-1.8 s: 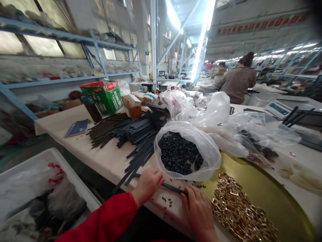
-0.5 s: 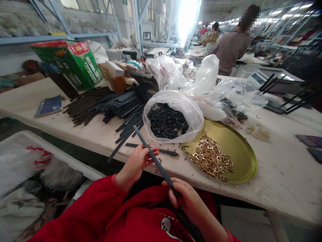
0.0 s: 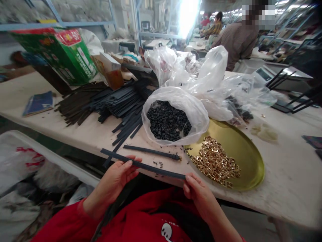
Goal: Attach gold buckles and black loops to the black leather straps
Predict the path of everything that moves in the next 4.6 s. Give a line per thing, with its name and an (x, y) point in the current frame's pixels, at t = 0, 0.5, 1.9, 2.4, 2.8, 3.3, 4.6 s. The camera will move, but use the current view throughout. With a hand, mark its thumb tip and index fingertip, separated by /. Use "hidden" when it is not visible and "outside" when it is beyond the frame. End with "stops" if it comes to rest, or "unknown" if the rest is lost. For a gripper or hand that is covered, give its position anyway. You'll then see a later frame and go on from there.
black leather strap: (143, 166) (134, 165) (164, 165) (169, 172) (172, 174) (172, 178) (177, 162)
small black loop: hidden hidden (181, 152) (187, 164) (179, 170) (175, 175) hidden
left hand: (133, 163)/(134, 158) (133, 150)/(134, 148) (167, 166)/(169, 169) (171, 174)/(169, 182) (176, 174)/(175, 185) (173, 179)/(173, 188) (179, 163)/(178, 169)
right hand: (186, 175)/(189, 186) (174, 188)/(173, 187) (183, 152)/(180, 150) (191, 162)/(190, 165) (183, 167)/(180, 165) (178, 178)/(177, 175) (197, 155)/(198, 159)

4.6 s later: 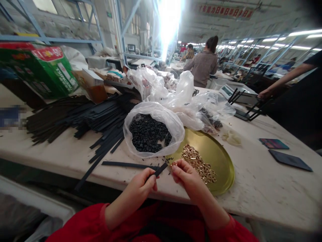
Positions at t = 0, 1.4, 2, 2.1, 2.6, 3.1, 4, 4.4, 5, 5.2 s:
black leather strap: (155, 175) (148, 195) (152, 198) (151, 199) (150, 197) (144, 180) (138, 160) (144, 174) (145, 193) (146, 193)
gold buckle: (172, 165) (147, 195) (148, 199) (148, 200) (146, 197) (146, 179) hidden hidden (146, 192) (148, 189)
small black loop: hidden hidden hidden hidden hidden hidden (154, 146) (156, 168) (152, 188) (152, 191)
left hand: (156, 175)/(156, 182) (152, 200)/(148, 203) (154, 204)/(148, 209) (154, 206)/(147, 209) (149, 201)/(144, 207) (146, 183)/(144, 181) (144, 159)/(143, 166) (148, 174)/(149, 182) (150, 195)/(154, 196) (146, 192)/(152, 183)
right hand: (172, 165)/(174, 169) (152, 193)/(153, 194) (155, 192)/(154, 198) (154, 193)/(152, 198) (150, 197)/(150, 200) (147, 179)/(147, 185) (152, 146)/(154, 147) (158, 165)/(158, 169) (154, 185)/(156, 186) (151, 187)/(153, 187)

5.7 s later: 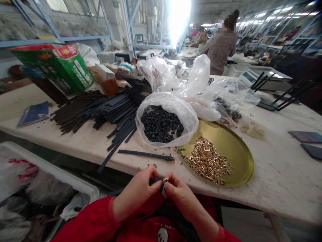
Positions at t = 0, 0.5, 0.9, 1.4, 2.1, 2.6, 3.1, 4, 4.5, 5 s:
black leather strap: (156, 181) (156, 187) (160, 205) (161, 211) (147, 162) (145, 155) stops
black leather strap: (115, 149) (115, 149) (115, 149) (115, 149) (115, 149) (112, 139) (140, 169) (148, 151) (155, 156) (160, 176)
gold buckle: (165, 180) (168, 185) (170, 196) (173, 209) hidden hidden hidden hidden hidden hidden
small black loop: (164, 181) (164, 187) (162, 205) (163, 211) hidden hidden hidden hidden hidden hidden
small black loop: hidden hidden hidden hidden hidden hidden hidden (169, 125) (168, 152) (166, 173)
left hand: (162, 182)/(159, 181) (164, 192)/(162, 190) (162, 208)/(165, 204) (161, 214)/(163, 218) (159, 163)/(157, 162) (119, 143)/(118, 145) (123, 183)/(121, 184) (153, 149)/(155, 152) (159, 157)/(158, 165) (164, 177)/(163, 186)
right hand: (164, 184)/(166, 185) (166, 181)/(172, 179) (165, 206)/(165, 206) (166, 205)/(163, 205) (166, 161)/(166, 163) (161, 158)/(162, 150) (164, 159)/(165, 150) (170, 128)/(167, 128) (171, 148)/(171, 153) (167, 174)/(166, 171)

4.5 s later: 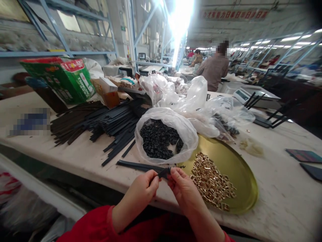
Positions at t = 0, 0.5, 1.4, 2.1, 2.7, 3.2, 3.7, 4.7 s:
black leather strap: (155, 178) (160, 203) (164, 190) (167, 195) (162, 196) (168, 204) (165, 205) (165, 195)
gold buckle: hidden hidden hidden (176, 190) (173, 196) (171, 198) (174, 196) (163, 196)
small black loop: (169, 172) (167, 198) hidden hidden hidden hidden hidden hidden
left hand: (159, 178)/(158, 187) (164, 203)/(163, 214) (162, 191)/(163, 199) (169, 198)/(167, 204) (165, 196)/(161, 209) (166, 206)/(168, 214) (167, 208)/(166, 217) (166, 200)/(159, 204)
right hand: (172, 169)/(172, 173) (168, 199)/(167, 195) (190, 176)/(187, 180) (168, 195)/(169, 198) (173, 198)/(173, 195) (174, 197)/(172, 192) (175, 198)/(173, 196) (167, 196)/(167, 204)

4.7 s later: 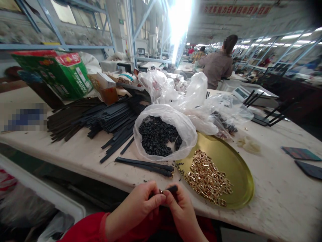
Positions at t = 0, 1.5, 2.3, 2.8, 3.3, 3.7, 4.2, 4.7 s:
black leather strap: (164, 192) (157, 189) (161, 195) (159, 202) (158, 207) (162, 214) (167, 232) (162, 223)
gold buckle: (162, 192) hidden (162, 194) (168, 204) (174, 205) hidden hidden hidden
small black loop: hidden (169, 188) (166, 196) (167, 201) (168, 206) (166, 215) (167, 227) hidden
left hand: (165, 196)/(157, 200) (161, 193)/(163, 201) (162, 202)/(170, 191) (165, 205)/(160, 204) (166, 217)/(166, 214) (170, 221)/(167, 218) (167, 235)/(168, 231) (163, 227)/outside
right hand: (165, 192)/(165, 200) (168, 185)/(164, 189) (168, 195)/(169, 196) (169, 210)/(167, 204) (172, 200)/(179, 205) (170, 208)/(172, 210) (170, 225)/(168, 228) (166, 220)/(160, 220)

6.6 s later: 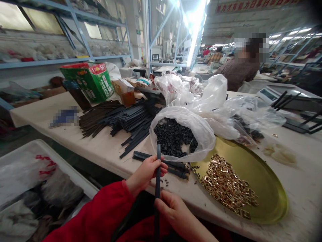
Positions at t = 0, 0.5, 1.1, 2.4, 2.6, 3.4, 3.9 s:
black leather strap: (158, 185) (155, 171) (167, 159) (184, 188) (188, 198) (186, 188) (187, 175)
small black loop: hidden hidden (181, 147) (186, 186) (189, 197) hidden hidden
left hand: (161, 161)/(163, 159) (161, 153)/(164, 151) (168, 160)/(171, 162) (185, 188)/(184, 201) (187, 199)/(184, 209) (184, 190)/(186, 183) (189, 171)/(185, 174)
right hand: (157, 200)/(159, 207) (180, 150)/(178, 149) (183, 146)/(181, 142) (186, 188)/(185, 186) (190, 193)/(191, 195) (187, 185)/(188, 186) (215, 153)/(213, 149)

